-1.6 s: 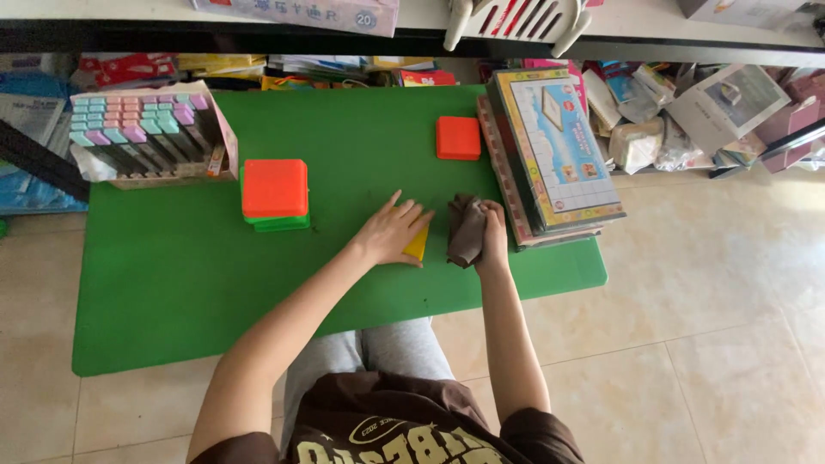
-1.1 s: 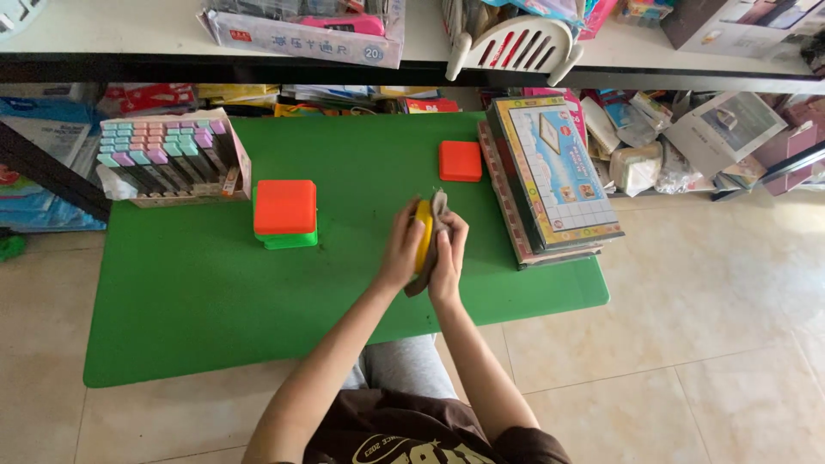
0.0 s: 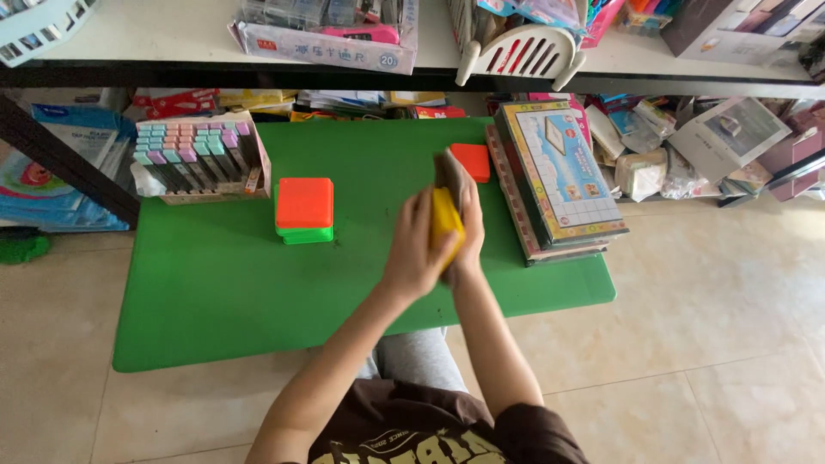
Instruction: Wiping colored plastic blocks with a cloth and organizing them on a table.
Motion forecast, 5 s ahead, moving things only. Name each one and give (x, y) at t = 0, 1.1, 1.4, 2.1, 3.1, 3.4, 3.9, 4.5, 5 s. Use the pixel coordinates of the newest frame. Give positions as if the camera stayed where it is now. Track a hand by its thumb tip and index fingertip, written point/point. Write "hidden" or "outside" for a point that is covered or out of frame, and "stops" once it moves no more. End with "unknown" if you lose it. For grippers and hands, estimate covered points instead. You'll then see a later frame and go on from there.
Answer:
yellow plastic block: (446, 227) (370, 225) (369, 232) (313, 190) (306, 177) stops
dark brown cloth: (450, 187) (414, 213) (387, 206) (373, 238) (464, 225) (468, 234) (438, 269) (435, 227) (440, 242)
small red plastic block: (470, 162) (470, 162) (470, 162) (470, 162) (462, 164) (460, 165) (432, 214) stops
left hand: (449, 226)/(429, 185) (387, 243)/(355, 191) (388, 216)/(367, 190) (339, 231)/(317, 157) (432, 217)/(418, 220) (438, 213)/(432, 203) (441, 270)/(438, 251) (408, 252)/(410, 243) (404, 247)/(407, 243)
right hand: (472, 191)/(461, 161) (430, 198)/(408, 198) (413, 193)/(393, 194) (359, 212)/(355, 189) (454, 195)/(465, 174) (457, 218)/(458, 190) (449, 248)/(449, 245) (421, 238)/(421, 222) (401, 259)/(414, 249)

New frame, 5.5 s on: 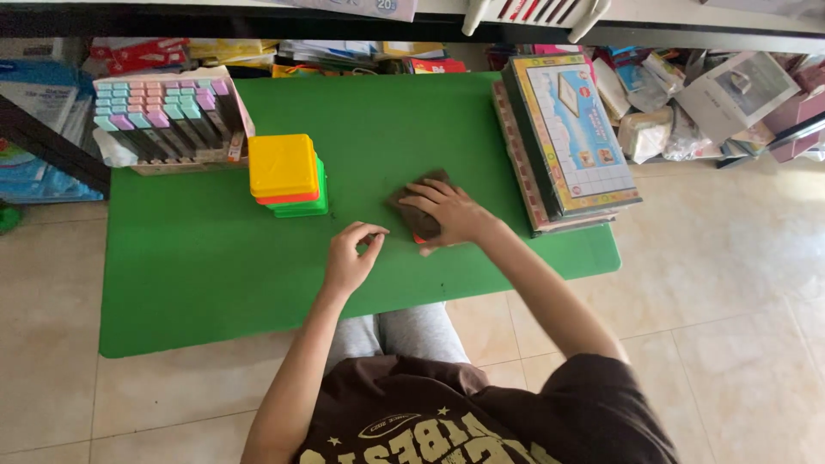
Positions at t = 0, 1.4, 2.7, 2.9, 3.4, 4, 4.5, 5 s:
dark brown cloth: (421, 205) (452, 208) (452, 222) (447, 237) (450, 185) (474, 208) (430, 183) (459, 199)
small red plastic block: (423, 228) (433, 222) (449, 226) (451, 218) (450, 219) (453, 219) (433, 218) (429, 204)
left hand: (381, 236)/(384, 231) (397, 241)/(400, 240) (417, 230)/(419, 212) (427, 235)/(429, 212) (435, 242)/(433, 223) (426, 237)/(435, 220) (414, 234)/(419, 219) (410, 218)/(421, 208)
right hand: (422, 249)/(401, 195) (428, 230)/(440, 193) (442, 249)/(448, 215) (447, 256)/(446, 229) (442, 183)/(447, 176) (475, 197)/(474, 195) (429, 171)/(422, 172) (468, 181)/(461, 183)

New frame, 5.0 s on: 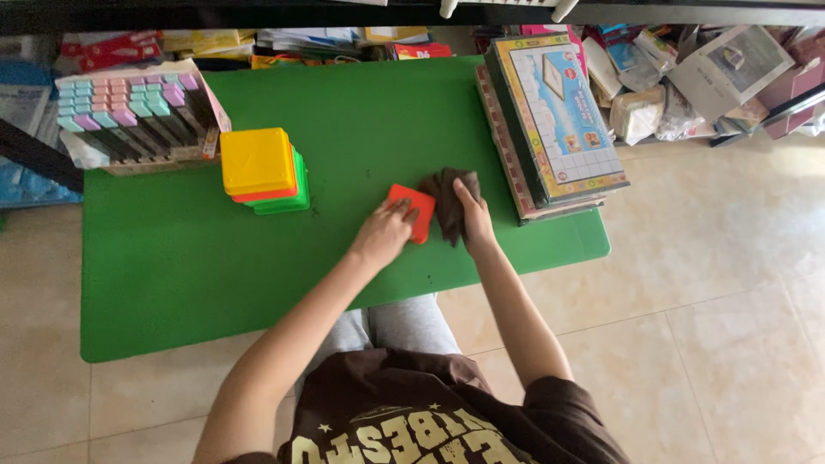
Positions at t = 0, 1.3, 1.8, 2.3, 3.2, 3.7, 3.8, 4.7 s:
dark brown cloth: (451, 200) (470, 225) (434, 194) (447, 236) (420, 221) (409, 213) (404, 202) (416, 190)
small red plastic block: (410, 214) (417, 234) (402, 213) (404, 213) (403, 207) (389, 211) (397, 245) (408, 238)
left hand: (403, 221)/(414, 211) (402, 247)/(406, 225) (401, 238)/(398, 220) (409, 237)/(397, 221) (400, 205)/(408, 182) (377, 201)/(407, 187) (384, 205)/(414, 214) (405, 237)/(402, 190)
right hand: (459, 182)/(453, 183) (473, 209)/(475, 197) (439, 182)/(433, 179) (447, 230)/(447, 217) (428, 244)/(425, 205) (408, 236)/(413, 187) (406, 221)/(409, 178) (437, 199)/(428, 178)

